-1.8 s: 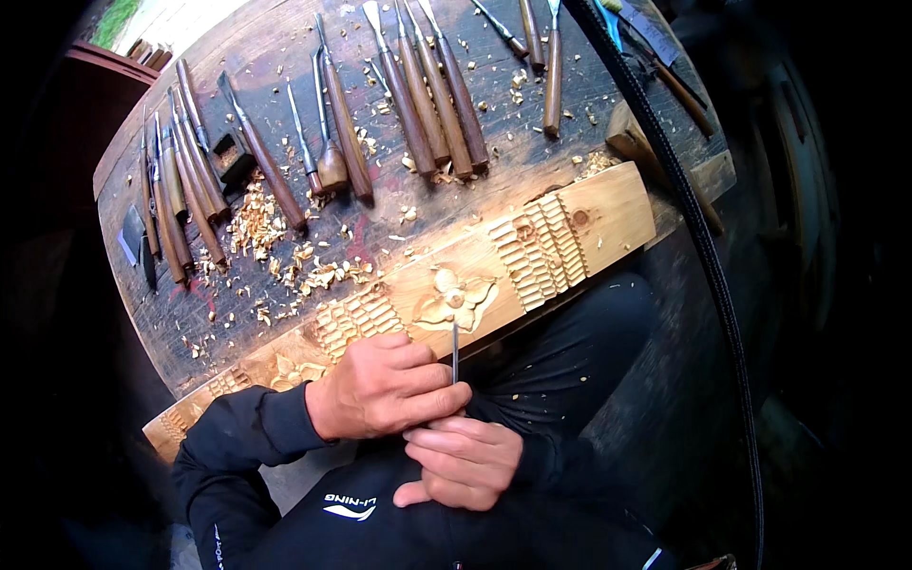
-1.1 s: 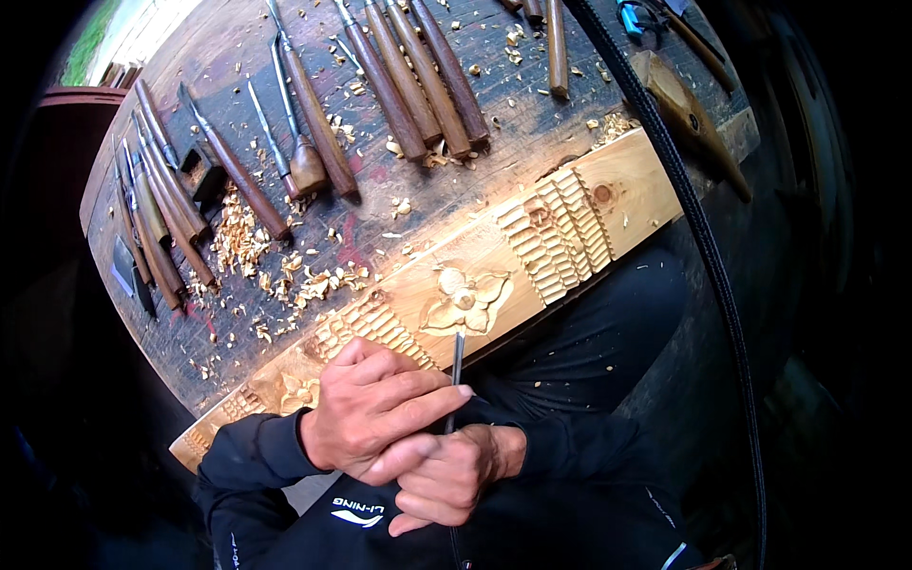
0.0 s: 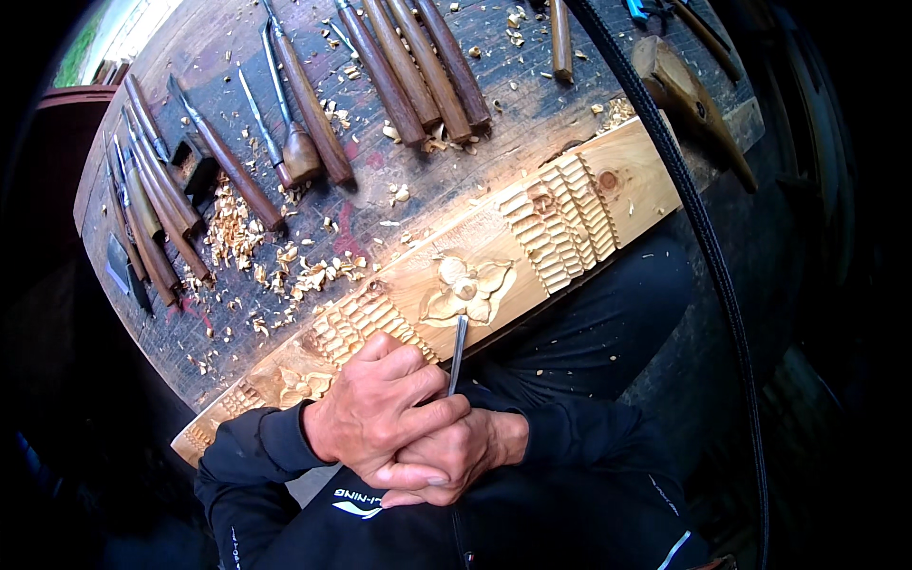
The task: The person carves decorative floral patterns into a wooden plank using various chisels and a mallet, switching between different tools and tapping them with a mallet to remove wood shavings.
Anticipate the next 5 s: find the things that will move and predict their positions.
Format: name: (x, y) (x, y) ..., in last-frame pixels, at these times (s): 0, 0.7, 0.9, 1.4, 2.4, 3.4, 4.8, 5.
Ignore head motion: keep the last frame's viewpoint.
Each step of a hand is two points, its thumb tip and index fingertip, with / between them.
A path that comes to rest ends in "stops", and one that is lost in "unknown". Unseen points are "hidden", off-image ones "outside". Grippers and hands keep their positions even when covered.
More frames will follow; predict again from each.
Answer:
right hand: (387, 493)/(405, 460) (389, 475)/(391, 454) (386, 476)/(381, 454) (391, 474)/(386, 457) (395, 470)/(397, 463) (401, 474)/(408, 460) stops

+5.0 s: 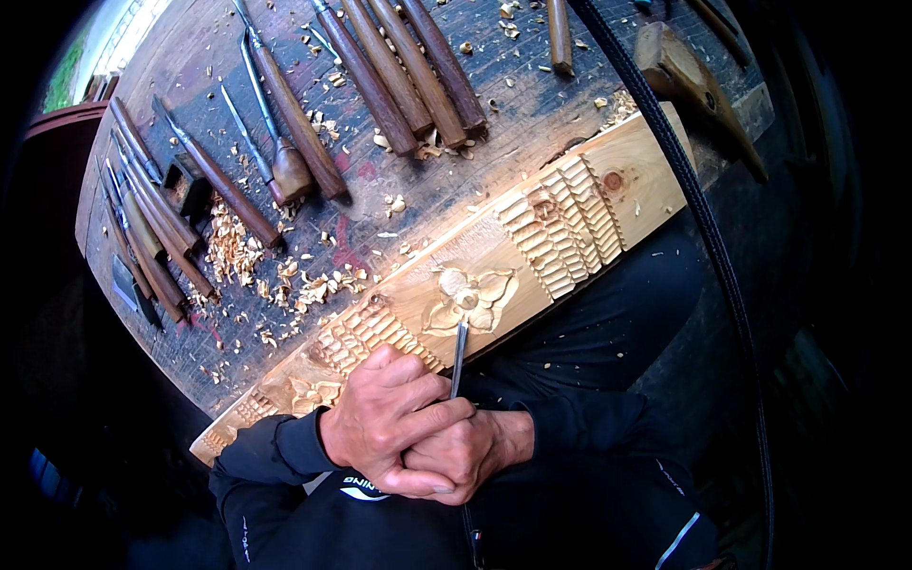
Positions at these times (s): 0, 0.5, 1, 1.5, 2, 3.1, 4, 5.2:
narrow steel gouge with wooden handle: (457, 376) (458, 377) (459, 373) (460, 376) (463, 376) (471, 380) (479, 386) (411, 315)
left hand: (455, 485)/(465, 408) (457, 479)/(467, 405) (459, 479)/(467, 402) (456, 483)/(467, 405) (458, 479)/(472, 401) (453, 491)/(476, 406) (413, 521)/(479, 410) (126, 310)/(324, 258)
right hand: (406, 470)/(417, 461) (410, 474)/(418, 460) (412, 472)/(411, 456) (414, 476)/(421, 462) (415, 476)/(426, 463) (407, 481)/(418, 455) (393, 488)/(413, 465) (285, 354)/(260, 319)

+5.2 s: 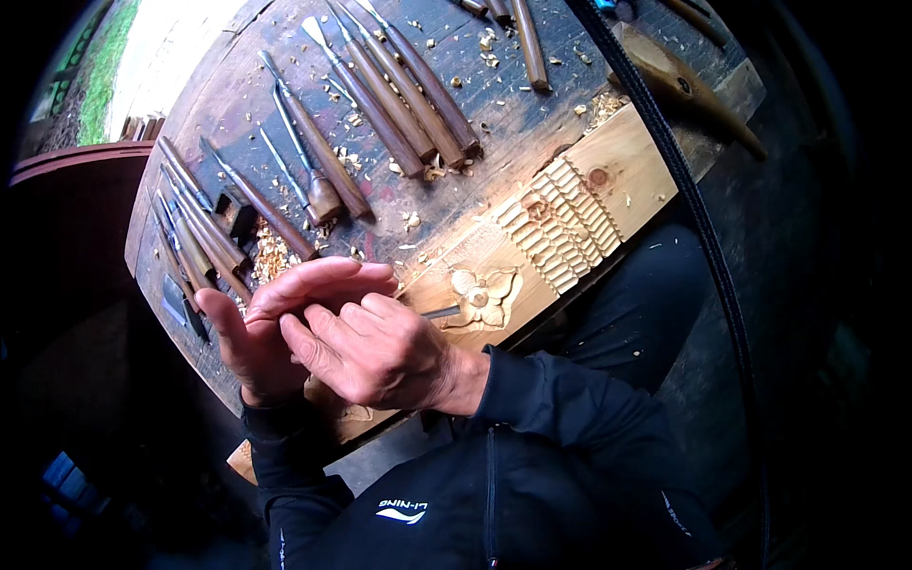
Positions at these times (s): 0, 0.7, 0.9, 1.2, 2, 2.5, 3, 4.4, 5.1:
narrow steel gouge with wooden handle: (430, 315) (431, 309) (433, 308) (431, 311) (435, 309) (439, 308) (444, 307) (436, 308) (449, 307)
left hand: (182, 300)/(352, 265) (210, 268)/(373, 272) (214, 260)/(377, 280) (220, 260)/(377, 289) (164, 261)/(333, 257) (178, 302)/(360, 280) (171, 291)/(357, 275) (245, 303)/(379, 292) (302, 281)/(390, 281)
right hand: (319, 350)/(298, 316) (326, 340)/(309, 321) (326, 342)/(313, 321) (326, 342)/(312, 323) (326, 335)/(313, 318) (331, 335)/(330, 328) (333, 337)/(335, 327) (328, 344)/(331, 338) (337, 337)/(340, 334)

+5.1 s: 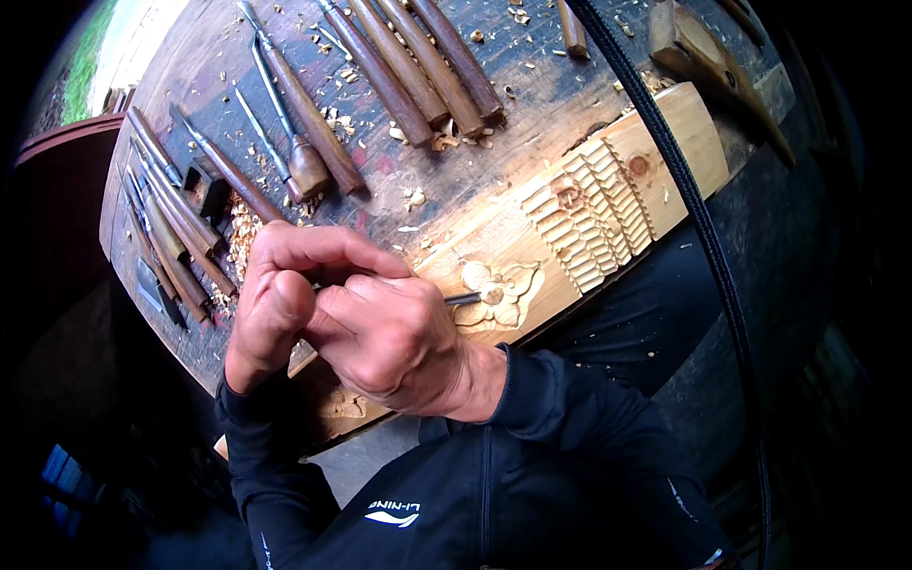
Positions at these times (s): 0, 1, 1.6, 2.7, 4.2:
left hand: (269, 299)/(384, 271) (210, 343)/(368, 289) (171, 350)/(374, 289) (224, 263)/(379, 273) (315, 287)/(348, 266)
right hand: (321, 336)/(324, 333) (311, 353)/(312, 343) (313, 350)/(302, 337) (312, 340)/(312, 332) (435, 434)/(425, 417)

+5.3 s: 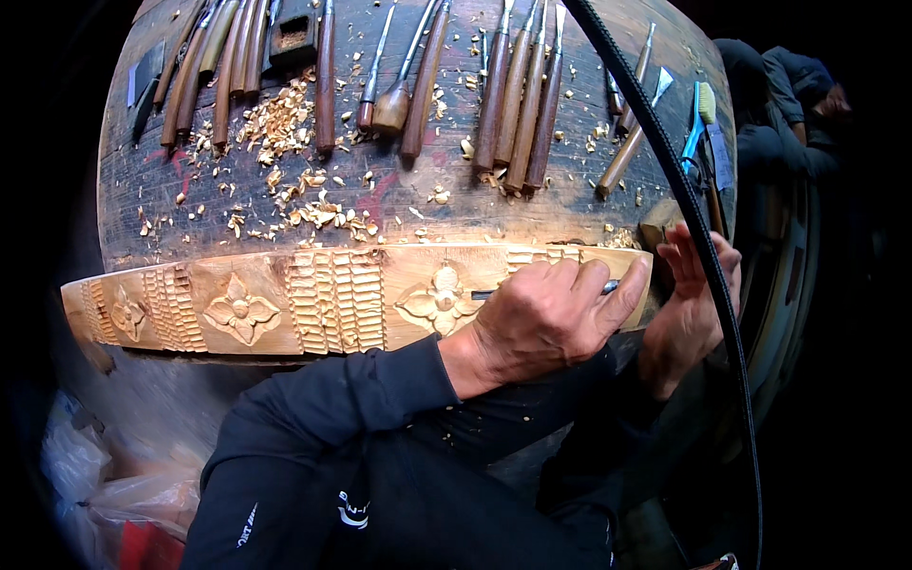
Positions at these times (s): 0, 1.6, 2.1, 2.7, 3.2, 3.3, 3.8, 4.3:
narrow steel gouge with wooden handle: (492, 295) (477, 292) (473, 293) (473, 293) (485, 297) (485, 297) (475, 293) (471, 293)
left hand: (604, 298)/(625, 260) (601, 263)/(607, 232) (599, 263)/(607, 230) (592, 253)/(602, 219) (614, 273)/(617, 242) (614, 276)/(617, 244) (605, 269)/(608, 232) (601, 265)/(604, 234)
right hand: (731, 255)/(690, 232) (721, 214)/(642, 191) (771, 174)/(613, 176) (767, 147)/(623, 158) (763, 174)/(636, 167) (754, 182)/(627, 173) (750, 183)/(625, 170) (756, 166)/(599, 170)

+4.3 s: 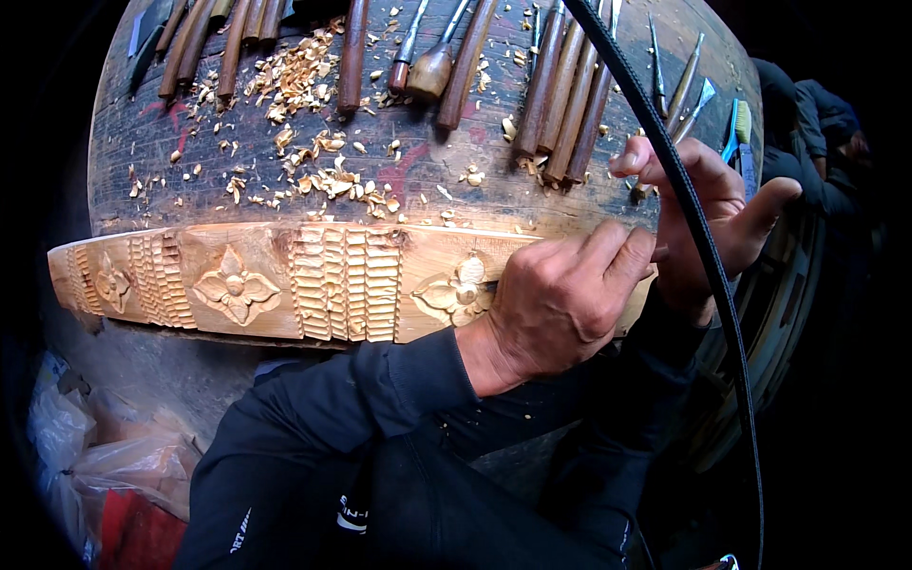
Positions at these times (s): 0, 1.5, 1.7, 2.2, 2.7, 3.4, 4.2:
left hand: (634, 274)/(642, 243) (637, 289)/(644, 271) (634, 286)/(641, 268) (637, 286)/(646, 259) (629, 276)/(640, 239) (621, 272)/(624, 247) (624, 279)/(641, 247)
right hand: (801, 207)/(649, 176) (795, 250)/(642, 231) (796, 249)/(639, 227) (787, 234)/(634, 224) (755, 190)/(623, 220) (711, 155)/(601, 219) (768, 214)/(627, 231)

